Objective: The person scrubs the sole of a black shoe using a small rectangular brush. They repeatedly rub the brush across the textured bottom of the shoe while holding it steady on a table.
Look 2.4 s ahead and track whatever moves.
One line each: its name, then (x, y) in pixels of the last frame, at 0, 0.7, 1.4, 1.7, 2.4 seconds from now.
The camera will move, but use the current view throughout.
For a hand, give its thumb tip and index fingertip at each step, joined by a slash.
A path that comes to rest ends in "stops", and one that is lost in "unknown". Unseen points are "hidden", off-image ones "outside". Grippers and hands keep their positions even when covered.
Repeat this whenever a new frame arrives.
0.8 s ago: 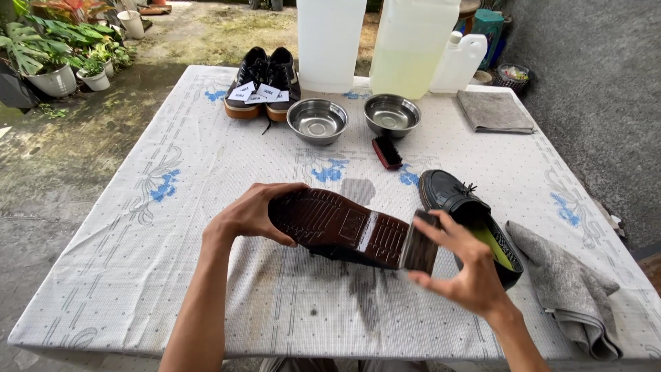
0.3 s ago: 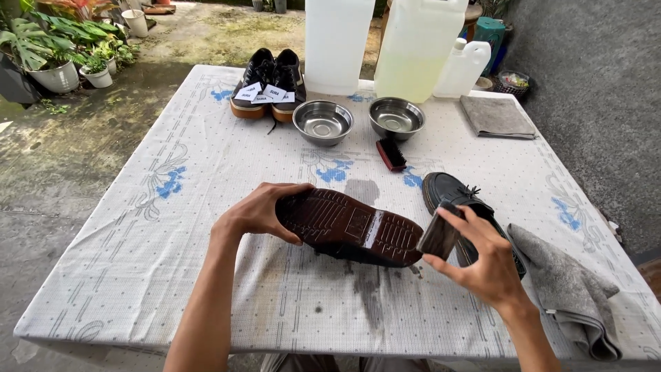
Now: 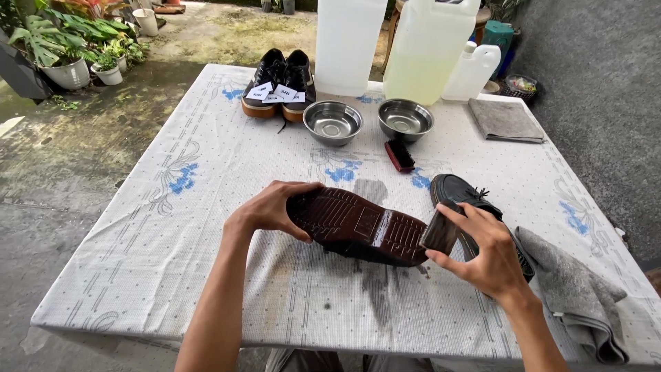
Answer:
black shoe with brown sole: (358, 226) (361, 228) (362, 231) (371, 235) (372, 234)
small rectangular wooden brush with pale bristles: (442, 229) (403, 242) (401, 237) (417, 210) (392, 189)
left hand: (304, 243)/(321, 181) (326, 253)/(342, 189) (326, 253)/(343, 191) (324, 256)/(346, 188) (328, 255)/(348, 187)
right hand: (430, 257)/(440, 208) (391, 275)/(395, 221) (388, 272)/(390, 217) (411, 236)/(415, 193) (383, 207)/(399, 171)

